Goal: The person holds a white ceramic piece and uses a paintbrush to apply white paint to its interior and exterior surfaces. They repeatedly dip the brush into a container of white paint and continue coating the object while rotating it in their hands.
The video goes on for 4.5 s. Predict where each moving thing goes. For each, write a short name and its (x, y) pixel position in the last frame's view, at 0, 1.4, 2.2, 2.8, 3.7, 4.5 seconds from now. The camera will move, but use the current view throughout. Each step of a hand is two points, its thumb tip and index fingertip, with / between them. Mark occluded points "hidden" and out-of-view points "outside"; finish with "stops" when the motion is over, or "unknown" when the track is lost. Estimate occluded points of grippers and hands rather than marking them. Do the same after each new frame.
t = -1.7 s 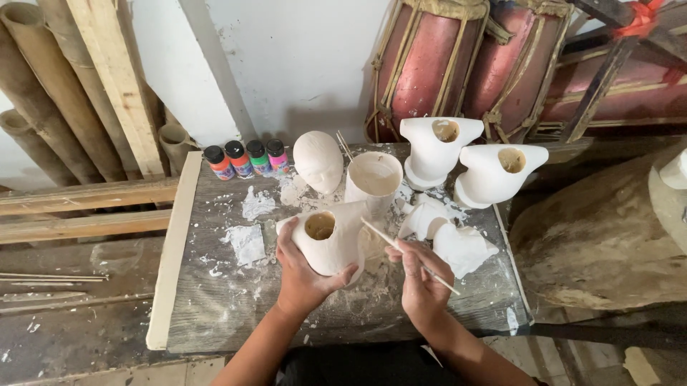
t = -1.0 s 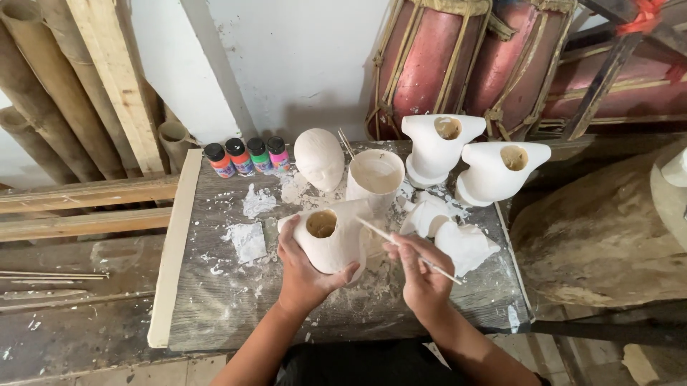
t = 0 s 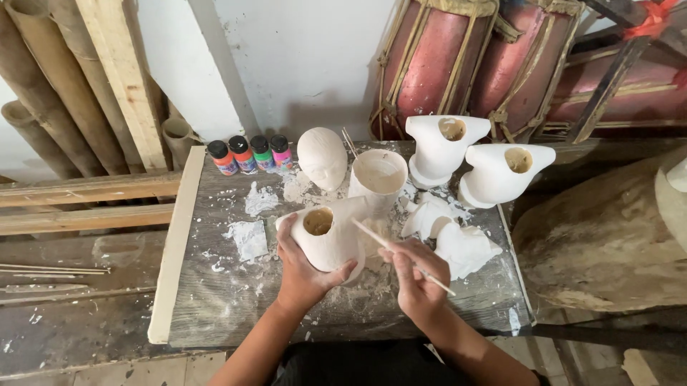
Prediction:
thin white paintbrush: (403, 256) (396, 262) (396, 259) (391, 261) (398, 251) (382, 170)
right hand: (397, 258)/(389, 247) (387, 260)/(379, 248) (390, 258)/(383, 247) (386, 263)/(380, 253) (394, 251)/(384, 240) (374, 179)/(374, 178)

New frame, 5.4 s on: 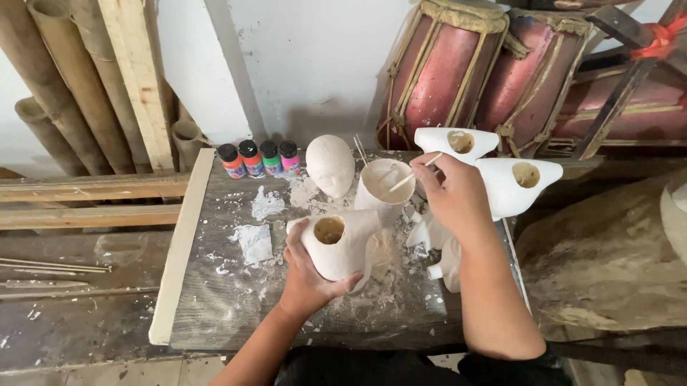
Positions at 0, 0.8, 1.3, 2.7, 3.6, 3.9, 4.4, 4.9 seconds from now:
thin white paintbrush: (414, 173) (421, 177) (416, 192) (415, 217) (416, 230) (413, 232) (419, 233) (419, 237)
left hand: (365, 281)/(304, 223) (363, 281)/(302, 224) (365, 280)/(304, 224) (362, 262)/(301, 209) (357, 262)/(296, 210) stops
right hand: (415, 171)/(415, 164) (427, 177)/(424, 158) (417, 192)/(407, 183) (443, 205)/(436, 206) (432, 229)/(440, 227) (427, 232)/(435, 231) (434, 235)/(444, 235) (432, 242)/(445, 240)

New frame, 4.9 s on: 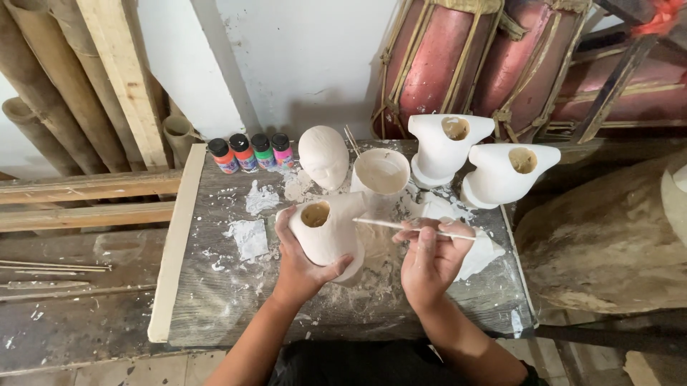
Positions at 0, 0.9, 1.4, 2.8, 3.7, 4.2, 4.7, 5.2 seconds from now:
thin white paintbrush: (413, 228) (411, 235) (420, 232) (400, 243) (411, 234) (412, 243) (406, 248) (415, 241)
right hand: (426, 233)/(439, 230) (423, 239)/(436, 238) (431, 235)/(442, 236) (413, 240)/(425, 240) (421, 236)/(433, 242) (422, 244)/(437, 255) (412, 246)/(430, 257) (423, 239)/(438, 249)

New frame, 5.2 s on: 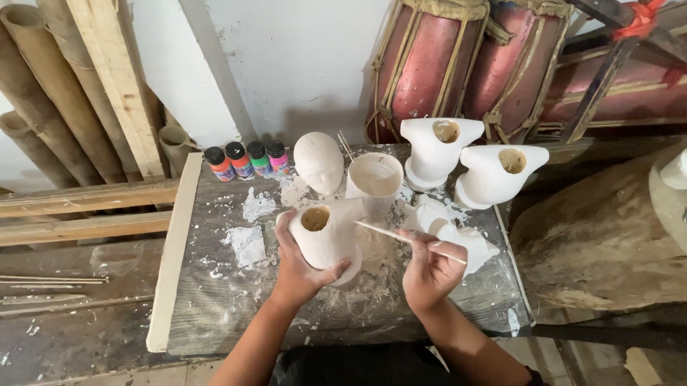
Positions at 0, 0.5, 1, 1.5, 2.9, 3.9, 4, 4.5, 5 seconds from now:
thin white paintbrush: (410, 241) (420, 234) (423, 235) (404, 261) (406, 253) (426, 232) (423, 238) (410, 247) (439, 202)
right hand: (417, 239)/(432, 249) (430, 236)/(444, 243) (435, 234)/(448, 242) (412, 264)/(427, 261) (410, 254)/(423, 261) (434, 235)/(445, 242) (431, 240)/(445, 246) (413, 246)/(429, 255) (459, 201)/(465, 201)

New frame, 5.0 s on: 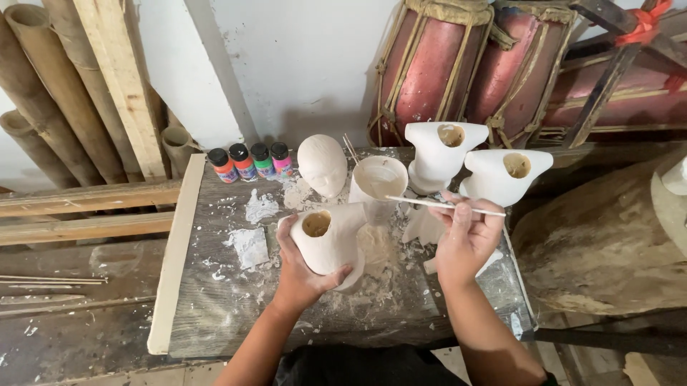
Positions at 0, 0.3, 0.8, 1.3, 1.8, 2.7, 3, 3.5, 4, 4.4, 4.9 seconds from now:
white ceramic torso piece: (326, 240) (343, 255) (338, 251) stops
thin white paintbrush: (444, 206) (408, 175) (385, 173) (383, 178) (378, 170) (371, 174) (372, 175) (373, 173) (377, 179) (376, 177) (383, 169)
left hand: (350, 268)/(291, 212) (364, 294)/(311, 232) (361, 289)/(309, 229) stops
right hand: (465, 205)/(471, 205) (402, 177)/(412, 166) (370, 176)/(372, 176) (376, 182)/(373, 189) (377, 170)/(386, 184) (363, 180)/(361, 183) (364, 180)/(362, 184) (365, 174)/(365, 187) (385, 183)/(391, 184) (378, 178)/(389, 184) (395, 175)/(396, 187)

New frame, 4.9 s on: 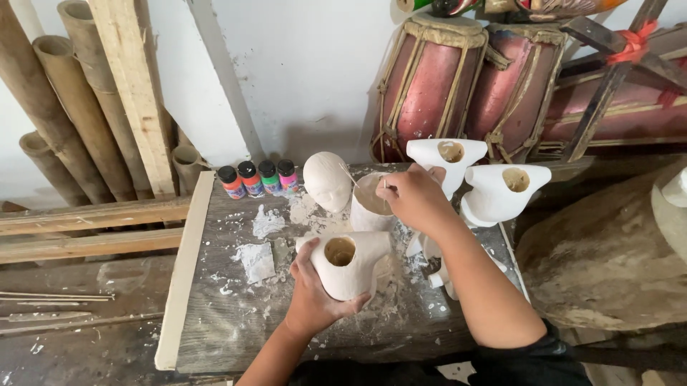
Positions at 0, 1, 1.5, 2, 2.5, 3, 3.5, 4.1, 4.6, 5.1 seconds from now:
thin white paintbrush: (386, 186) (380, 195) (385, 187) (384, 184) (378, 198) (382, 188) (381, 191) (378, 194) (381, 186) (375, 188)
right hand: (398, 191)/(400, 203) (378, 197)/(367, 201) (388, 186)/(382, 198) (383, 188)/(382, 195) (374, 202)/(370, 201) (398, 194)/(394, 206) (387, 192)/(384, 207) (382, 194)/(378, 211) (406, 201)/(396, 191) (375, 190)/(379, 205)

